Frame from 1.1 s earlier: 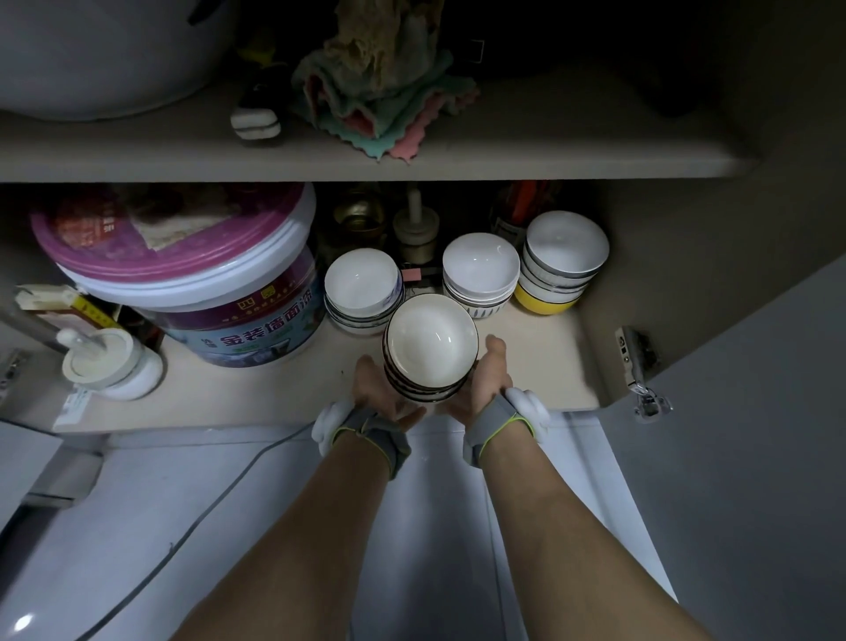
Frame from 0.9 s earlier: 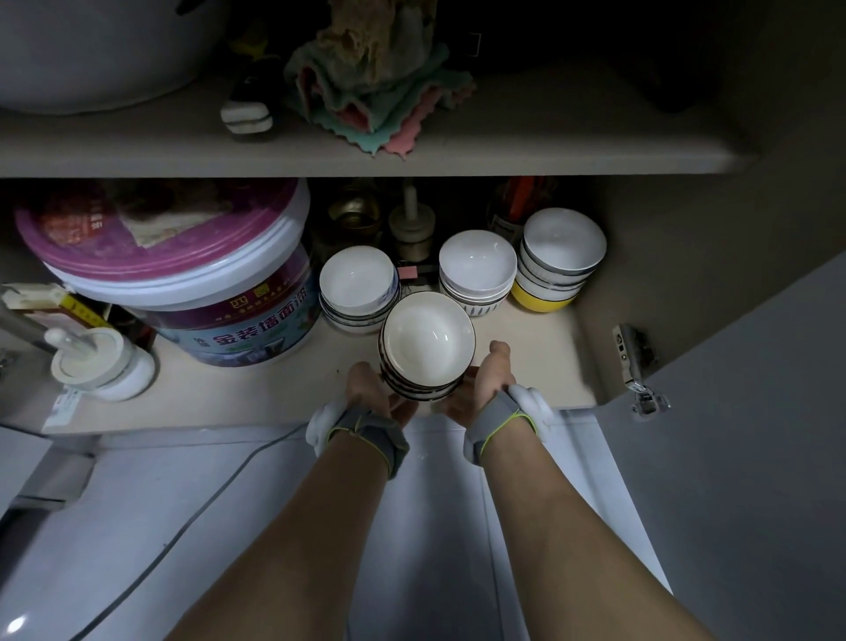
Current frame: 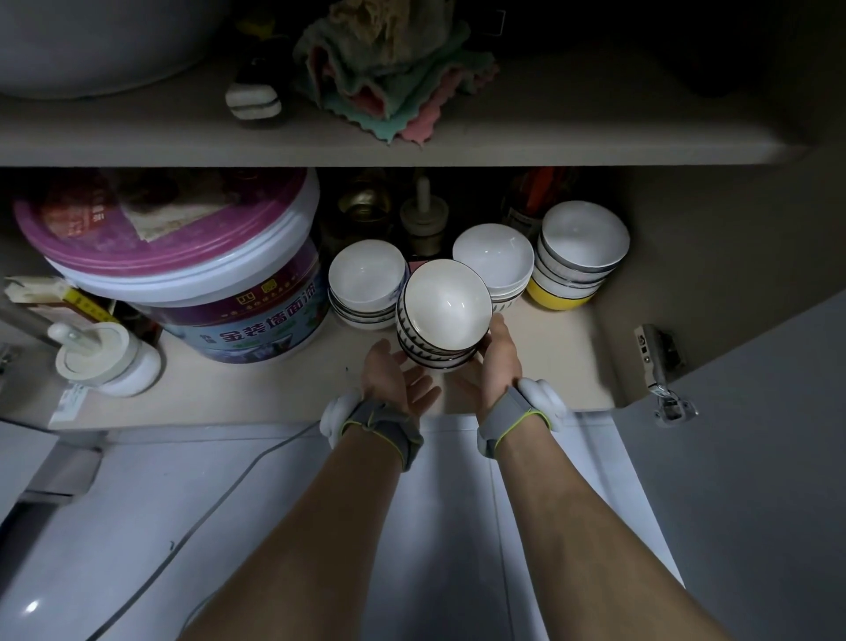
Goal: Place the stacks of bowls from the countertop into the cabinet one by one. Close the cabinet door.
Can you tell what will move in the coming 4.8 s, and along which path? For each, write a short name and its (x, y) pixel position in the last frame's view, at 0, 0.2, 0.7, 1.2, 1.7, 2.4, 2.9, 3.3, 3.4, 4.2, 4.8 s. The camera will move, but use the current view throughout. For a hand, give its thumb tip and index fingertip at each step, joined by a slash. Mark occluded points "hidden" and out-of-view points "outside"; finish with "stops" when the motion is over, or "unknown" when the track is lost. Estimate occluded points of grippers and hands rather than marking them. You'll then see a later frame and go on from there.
gray cabinet door with black edge: (756, 476) (756, 476) (756, 476) (756, 476) (756, 476) (756, 476) outside (815, 487) (807, 479) (675, 367) (731, 296)
left hand: (389, 338)/(415, 349) (396, 341)/(417, 350) (414, 358)/(421, 366) (400, 400)/(409, 402) unknown
right hand: (483, 310)/(463, 327) (483, 314)/(466, 329) (485, 342)/(475, 345) (490, 341)/(483, 345) unknown

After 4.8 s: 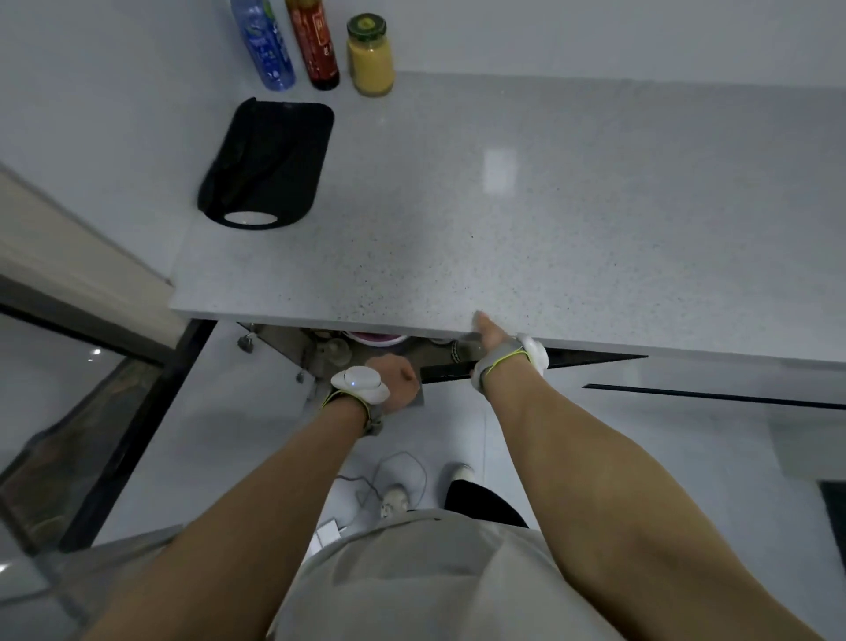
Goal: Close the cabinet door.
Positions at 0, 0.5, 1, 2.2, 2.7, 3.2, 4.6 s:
gray cabinet door with black edge: (555, 370) (535, 377) (531, 370) stops
gray cabinet door with black edge: (198, 423) (198, 423) (198, 423) (199, 418) (212, 424) (238, 417) (320, 358)
left hand: (414, 382)/(414, 384) (417, 376)/(414, 392) (407, 392)/(404, 396) (95, 532)/(101, 506) (106, 540)/(119, 526) (154, 545)/(182, 534) (394, 325)/(378, 354)
right hand: (472, 302)/(496, 339) (477, 311)/(489, 330) (457, 323)/(462, 355) (146, 512)/(172, 489) (167, 515)/(193, 499) (235, 524)/(255, 512) (432, 390)/(441, 393)

